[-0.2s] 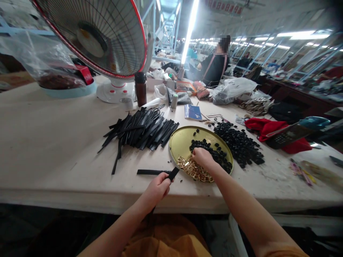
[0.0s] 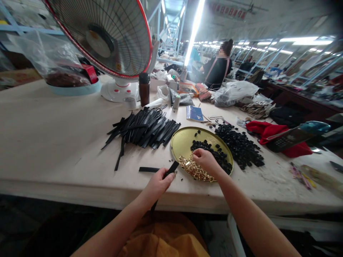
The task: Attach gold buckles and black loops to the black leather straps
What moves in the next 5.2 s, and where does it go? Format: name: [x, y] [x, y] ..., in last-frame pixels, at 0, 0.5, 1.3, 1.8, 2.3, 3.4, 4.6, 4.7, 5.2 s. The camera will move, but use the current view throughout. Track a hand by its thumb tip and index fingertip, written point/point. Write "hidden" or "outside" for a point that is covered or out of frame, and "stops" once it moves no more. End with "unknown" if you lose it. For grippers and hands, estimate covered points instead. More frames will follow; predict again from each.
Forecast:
black leather strap: [167, 174] [173, 182] [169, 177] [172, 177] [171, 183] [178, 188] [181, 174] [180, 172] [182, 170]
gold buckle: [192, 156] [188, 164] [178, 182] [179, 182] [174, 181] [173, 190] hidden hidden hidden
small black loop: hidden hidden hidden hidden hidden hidden hidden [205, 152] [195, 164]
left hand: [175, 174]/[174, 177] [181, 185]/[178, 181] [178, 180]/[176, 184] [175, 180]/[173, 185] [173, 186]/[177, 187] [177, 193]/[172, 200] [182, 174]/[181, 176] [182, 174]/[181, 178] [182, 171]/[181, 177]
right hand: [193, 156]/[193, 158] [179, 178]/[180, 179] [178, 182]/[180, 184] [180, 184]/[179, 176] [177, 180]/[176, 178] [176, 189]/[178, 192] [197, 163]/[194, 167] [204, 154]/[204, 156] [196, 164]/[197, 165]

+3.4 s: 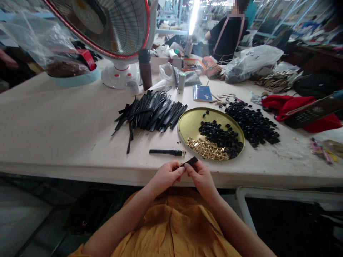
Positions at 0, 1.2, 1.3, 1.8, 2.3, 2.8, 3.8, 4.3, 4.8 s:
black leather strap: [187, 164] [189, 152] [188, 150] [191, 148] [189, 154] [187, 155] [184, 171] stops
gold buckle: [182, 166] hidden hidden hidden hidden [184, 156] [186, 170] [188, 168] hidden
small black loop: hidden hidden [214, 130] [204, 141] [195, 150] [190, 155] hidden hidden hidden
left hand: [187, 168]/[182, 174] [191, 152]/[190, 154] [191, 152]/[189, 156] [191, 149]/[190, 155] [192, 156]/[189, 161] [184, 157]/[185, 152] [187, 171]/[183, 170] [189, 179]/[188, 169] [187, 176]/[186, 176]
right hand: [186, 164]/[187, 167] [206, 141]/[203, 145] [213, 132]/[213, 135] [205, 142]/[206, 143] [197, 150]/[196, 148] [198, 152]/[191, 156] [189, 169]/[192, 172] [190, 171]/[192, 167] [189, 170]/[191, 168]

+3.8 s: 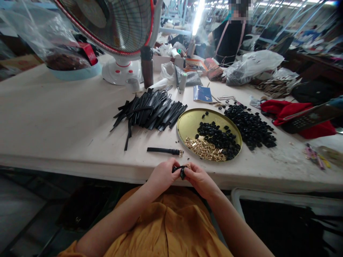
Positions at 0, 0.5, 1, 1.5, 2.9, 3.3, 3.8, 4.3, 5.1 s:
black leather strap: [180, 170] [180, 173] [182, 172] [183, 173] [178, 168] [178, 172] [179, 191] [183, 196] [163, 140]
left hand: [183, 170]/[180, 169] [185, 178]/[185, 168] [183, 175]/[182, 175] [184, 176]/[185, 179] [178, 170]/[176, 175] [176, 174]/[178, 178] [176, 197]/[177, 199] [183, 206]/[180, 209] [149, 115]/[149, 113]
right hand: [186, 168]/[188, 171] [187, 170]/[188, 166] [185, 169]/[188, 168] [187, 171]/[188, 169] [182, 169]/[178, 166] [182, 175]/[175, 168] [180, 200]/[175, 190] [193, 202]/[189, 200] [173, 149]/[170, 145]

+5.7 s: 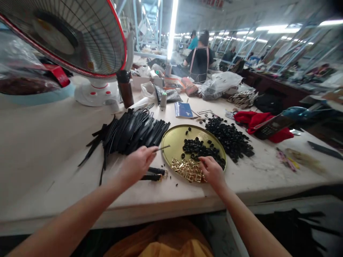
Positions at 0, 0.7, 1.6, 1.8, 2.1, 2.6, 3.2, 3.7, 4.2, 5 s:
black leather strap: [155, 150] [166, 215] [169, 190] [169, 195] [165, 181] [157, 175] [166, 184] [168, 190] [169, 196] [170, 191]
gold buckle: hidden hidden hidden hidden hidden [173, 161] [176, 190] [181, 186] [176, 186] [171, 199]
small black loop: hidden [192, 154] [171, 188] hidden hidden hidden hidden hidden hidden hidden
left hand: [155, 154]/[157, 151] [174, 198]/[179, 187] [170, 194]/[170, 201] [170, 200]/[173, 186] [165, 184]/[167, 184] [158, 177]/[158, 182] [174, 190]/[174, 188] [169, 197]/[171, 197] [169, 199]/[171, 203] [172, 194]/[168, 204]
right hand: [200, 162]/[198, 158] [193, 157]/[191, 155] [174, 189]/[173, 180] [175, 189]/[178, 176] [175, 179]/[176, 169] [175, 159]/[176, 160] [177, 193]/[174, 183] [184, 186]/[183, 185] [180, 186]/[180, 185] [174, 188]/[176, 194]

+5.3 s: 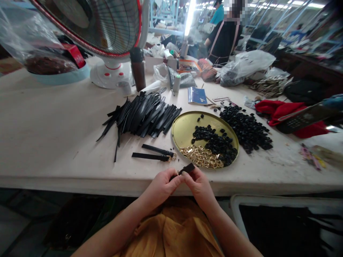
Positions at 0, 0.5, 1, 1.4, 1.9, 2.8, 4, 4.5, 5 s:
black leather strap: [185, 170] [178, 161] [175, 149] [181, 160] [181, 164] [176, 170] [155, 155] [154, 152] [154, 152]
gold buckle: [181, 173] hidden hidden hidden [176, 167] [183, 163] hidden hidden hidden
small black loop: hidden [194, 139] [187, 141] [186, 158] [181, 166] hidden hidden hidden hidden
left hand: [184, 175]/[176, 183] [183, 162]/[182, 165] [178, 148]/[178, 155] [181, 164]/[182, 169] [177, 171]/[181, 164] [176, 174]/[176, 162] [155, 137]/[155, 136] [154, 117]/[151, 118] [184, 168]/[184, 169]
right hand: [182, 172]/[183, 174] [195, 145]/[193, 147] [186, 142]/[185, 142] [188, 157]/[185, 157] [188, 165]/[186, 169] [180, 163]/[183, 162] [166, 150]/[165, 150] [174, 150]/[174, 146] [197, 153]/[194, 154]

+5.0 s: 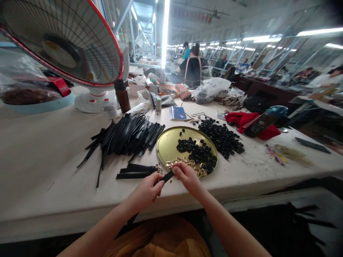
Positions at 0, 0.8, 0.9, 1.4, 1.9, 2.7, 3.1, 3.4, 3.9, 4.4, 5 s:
black leather strap: [163, 180] [162, 185] [163, 182] [164, 181] [164, 183] [166, 178] [167, 179] [165, 177] [163, 177] [160, 173] [160, 176]
gold buckle: hidden hidden hidden hidden hidden hidden hidden [181, 159] [176, 164] [168, 171] [162, 175]
small black loop: hidden [188, 154] [182, 155] [169, 177] hidden hidden hidden hidden hidden hidden hidden
left hand: [165, 182]/[166, 183] [170, 174]/[169, 178] [170, 173]/[168, 178] [166, 179]/[165, 187] [165, 185]/[170, 182] [168, 180]/[166, 185] [170, 181]/[169, 185] [168, 180]/[167, 184] [172, 166]/[171, 169] [168, 172]/[167, 175] [165, 178]/[165, 178]
right hand: [177, 166]/[175, 167] [190, 157]/[187, 154] [183, 158]/[181, 155] [170, 174]/[170, 173] [167, 175]/[169, 172] [184, 162]/[184, 164] [184, 163]/[185, 161] [186, 161]/[185, 162] [177, 162]/[180, 165] [167, 172]/[169, 171] [167, 172]/[169, 172]

